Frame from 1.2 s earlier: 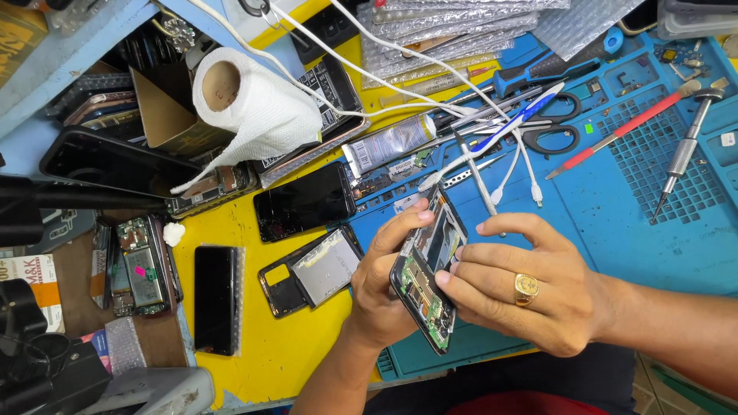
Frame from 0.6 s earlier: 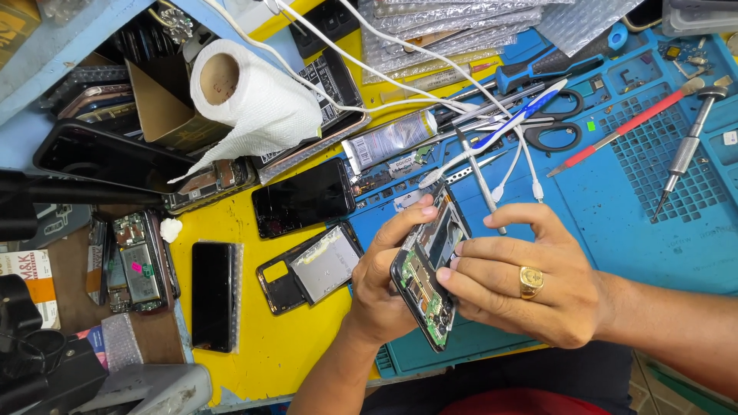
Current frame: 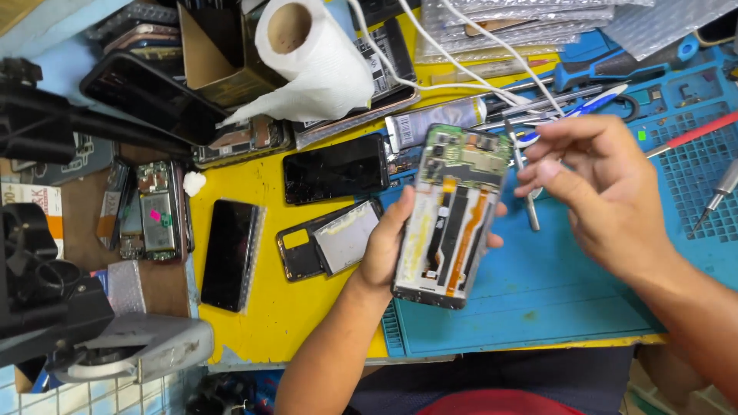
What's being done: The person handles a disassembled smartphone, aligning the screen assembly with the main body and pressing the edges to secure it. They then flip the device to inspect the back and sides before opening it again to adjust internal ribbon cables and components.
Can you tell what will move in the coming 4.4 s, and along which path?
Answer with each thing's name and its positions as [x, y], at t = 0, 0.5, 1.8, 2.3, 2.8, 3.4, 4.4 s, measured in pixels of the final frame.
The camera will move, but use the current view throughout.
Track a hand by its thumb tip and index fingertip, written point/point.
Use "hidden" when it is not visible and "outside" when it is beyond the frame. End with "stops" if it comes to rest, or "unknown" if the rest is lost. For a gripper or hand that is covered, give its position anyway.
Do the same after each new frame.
smartphone body with exposed circuit board: [451, 216] [473, 152] [427, 231] [412, 235] [459, 294] [446, 300] hidden
phone screen assembly with reddish back and ribbon cable: hidden hidden [504, 179] [542, 183] [538, 211] [517, 235] [463, 257]
left hand: [411, 191]/[485, 186] [339, 162]/[404, 146] [467, 270]/[411, 178] [447, 272]/[403, 181] [475, 341]/[473, 252] [465, 282]/[448, 254] [448, 232]/[462, 239]
right hand: [547, 168]/[545, 137] [505, 205]/[528, 168] [472, 223]/[465, 241] [526, 204]/[533, 210] [538, 232]/[544, 208] [521, 254]/[529, 259] [487, 245]/[492, 177]

